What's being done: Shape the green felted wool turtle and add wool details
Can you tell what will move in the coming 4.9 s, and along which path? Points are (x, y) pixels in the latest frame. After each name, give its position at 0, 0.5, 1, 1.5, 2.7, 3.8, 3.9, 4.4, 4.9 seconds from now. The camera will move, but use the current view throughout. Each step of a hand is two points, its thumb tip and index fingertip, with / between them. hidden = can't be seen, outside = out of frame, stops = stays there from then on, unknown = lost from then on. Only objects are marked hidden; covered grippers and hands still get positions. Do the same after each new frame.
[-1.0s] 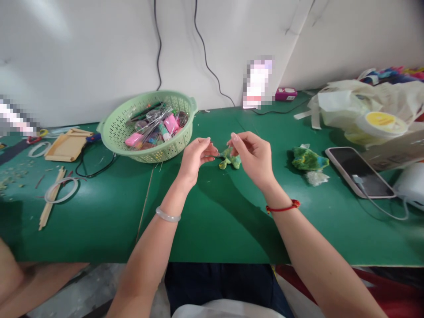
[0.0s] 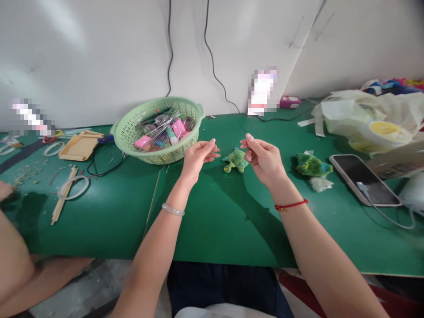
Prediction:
left hand: (218, 138)/(215, 147) (217, 140)/(218, 141) (223, 139)/(222, 152) (231, 143)/(227, 156) (201, 154)/(202, 157) (200, 153)/(204, 155) (201, 153)/(204, 156) (199, 151)/(203, 147) (202, 153)/(203, 151)
right hand: (244, 135)/(242, 147) (237, 140)/(239, 150) (227, 152)/(223, 148) (224, 153)/(219, 153) (233, 141)/(231, 146) (231, 143)/(229, 148) stops

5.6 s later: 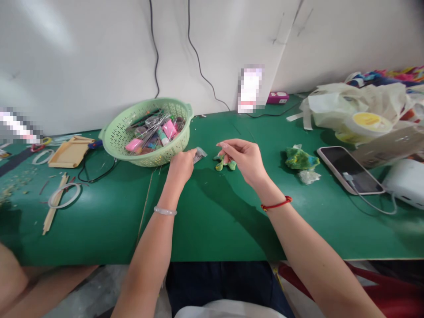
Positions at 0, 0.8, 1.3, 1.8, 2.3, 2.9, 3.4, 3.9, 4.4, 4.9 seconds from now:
left hand: (192, 155)/(197, 154) (192, 155)/(199, 150) (196, 155)/(196, 157) (197, 154)/(196, 159) (199, 151)/(197, 160) (199, 157)/(199, 154) (215, 155)/(218, 144) (216, 147)/(218, 146) (215, 145)/(218, 145) (219, 145)/(217, 148)
right hand: (218, 142)/(218, 147) (219, 142)/(219, 146) (220, 143)/(219, 146) (220, 142)/(219, 146) (219, 141)/(220, 146) (220, 142)/(219, 146) (213, 149)/(214, 155) (214, 147)/(217, 162) (215, 145)/(218, 160) (217, 144)/(219, 159)

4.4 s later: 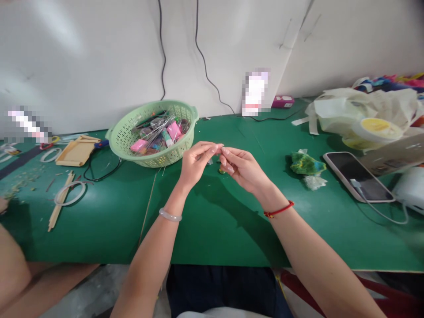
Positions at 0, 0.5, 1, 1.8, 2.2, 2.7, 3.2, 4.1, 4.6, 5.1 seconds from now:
green felted wool turtle: (225, 167) (225, 167) (225, 167) (225, 167) (225, 167) (235, 161) stops
left hand: (220, 148)/(223, 148) (224, 148)/(222, 151) (202, 132)/(201, 144) (197, 130)/(197, 143) (221, 153)/(216, 156) (229, 168)/(225, 172) (231, 165)/(226, 169) (227, 163)/(226, 167) stops
right hand: (221, 148)/(223, 163) (223, 146)/(223, 162) (234, 137)/(231, 155) (234, 137)/(233, 155) (234, 140)/(245, 146) (234, 143)/(240, 145) (230, 168)/(233, 168) (225, 170)/(229, 171) (226, 168)/(229, 170) (225, 168)/(235, 169)

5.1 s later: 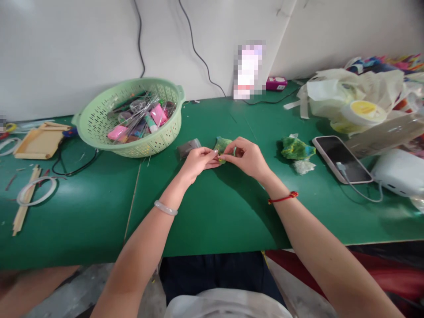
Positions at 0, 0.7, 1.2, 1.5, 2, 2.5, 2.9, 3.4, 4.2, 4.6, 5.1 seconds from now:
left hand: (217, 152)/(217, 156) (218, 152)/(218, 156) (218, 152)/(218, 156) (218, 152)/(217, 156) (214, 145)/(213, 152) (220, 143)/(224, 151) (213, 137)/(223, 151) (217, 152)/(217, 162) (220, 157)/(222, 164) (221, 158)/(221, 164) (222, 155)/(223, 163)
right hand: (216, 156)/(226, 156) (217, 156)/(225, 157) (217, 156)/(226, 157) (219, 150)/(229, 153) (226, 142)/(229, 147) (218, 150)/(217, 146) (221, 147)/(216, 149) (222, 150)/(220, 150) (224, 151)/(222, 151) stops

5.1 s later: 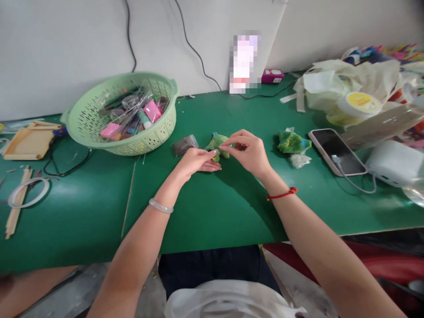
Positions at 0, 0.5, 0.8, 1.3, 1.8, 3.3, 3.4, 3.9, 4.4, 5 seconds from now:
left hand: (218, 150)/(219, 159) (219, 146)/(221, 152) (222, 148)/(224, 153) (223, 153)/(225, 157) (229, 156)/(226, 157) stops
right hand: (219, 147)/(220, 148) (221, 143)/(221, 145) (228, 140)/(226, 142) (234, 146)/(233, 148) (229, 146)/(232, 149) (224, 152)/(223, 152) (225, 152)/(223, 152) (227, 146)/(227, 149) (224, 149)/(232, 151) (224, 147)/(231, 152)

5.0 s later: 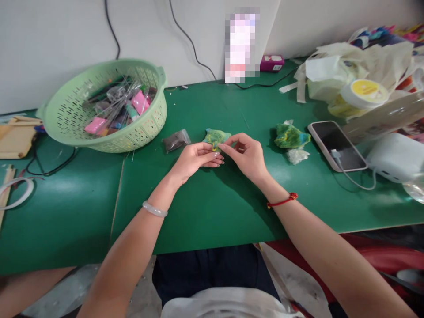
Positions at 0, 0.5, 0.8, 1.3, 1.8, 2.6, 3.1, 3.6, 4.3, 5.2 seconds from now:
left hand: (220, 154)/(219, 152) (220, 154)/(220, 152) (220, 154)/(220, 152) (220, 156)/(219, 153) (219, 158)/(218, 153) (195, 136)/(192, 145) (218, 159)/(210, 157) (211, 154)/(205, 147) (211, 144)/(203, 143) (201, 139)/(202, 136)
right hand: (216, 142)/(225, 148) (215, 143)/(224, 149) (216, 144)/(224, 149) (216, 150)/(214, 148) (223, 144)/(219, 145) (232, 139)/(226, 127) (226, 138)/(222, 134) (231, 132)/(238, 134) (231, 137)/(233, 132) (235, 136)/(235, 131)

